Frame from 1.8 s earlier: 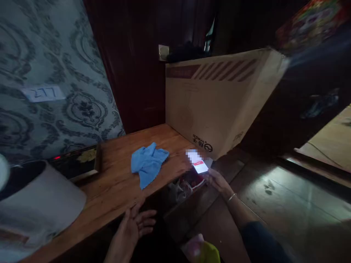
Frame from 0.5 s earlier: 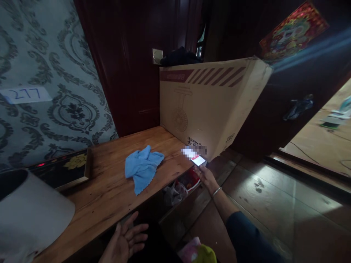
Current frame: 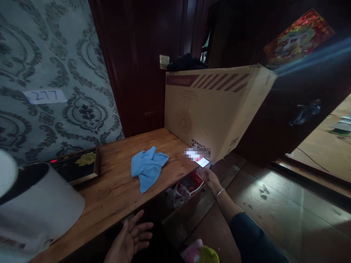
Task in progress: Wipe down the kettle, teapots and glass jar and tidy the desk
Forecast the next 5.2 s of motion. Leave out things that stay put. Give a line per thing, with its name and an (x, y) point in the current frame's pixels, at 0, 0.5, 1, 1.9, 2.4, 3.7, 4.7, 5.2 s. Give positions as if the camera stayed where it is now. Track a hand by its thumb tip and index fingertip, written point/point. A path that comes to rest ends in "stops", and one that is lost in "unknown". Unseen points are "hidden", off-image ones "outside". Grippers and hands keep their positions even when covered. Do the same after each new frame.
smartphone: (199, 159) (165, 177) stops
white electric kettle: (37, 207) (37, 207) (37, 207) (34, 223) (32, 227) (43, 221) (67, 214) (70, 206)
left hand: (130, 215)/(143, 212) (119, 236)/(135, 226) outside outside/(17, 245) outside/(22, 243) (52, 231)/(57, 229) (8, 247)/(23, 220) (50, 236)/(25, 232)
right hand: (202, 166)/(205, 168) (153, 175)/(156, 162) (143, 177)/(145, 168) (146, 176)/(147, 169) (145, 176)/(147, 169) (145, 176)/(148, 169) (63, 249)/(79, 218) (76, 226)/(79, 207)

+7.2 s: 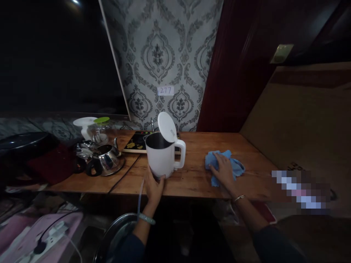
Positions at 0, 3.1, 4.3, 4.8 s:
left hand: (162, 175)/(148, 165) (151, 130)/(149, 127) (140, 134)/(141, 130) (132, 147)/(147, 145)

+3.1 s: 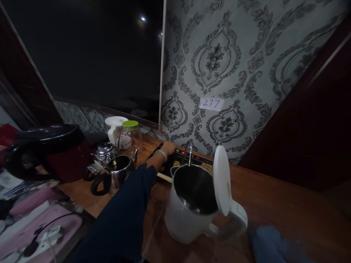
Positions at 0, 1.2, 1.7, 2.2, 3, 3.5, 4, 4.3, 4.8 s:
white electric kettle: (191, 207) (191, 207) (191, 207) (188, 206) (188, 195) (188, 197) (187, 199) stops
left hand: (180, 145)/(178, 139) (167, 147)/(169, 143) (154, 173)/(173, 171) (167, 206)/(167, 182) (184, 229)/(166, 200) (184, 229)/(166, 200) (180, 228)/(165, 203) stops

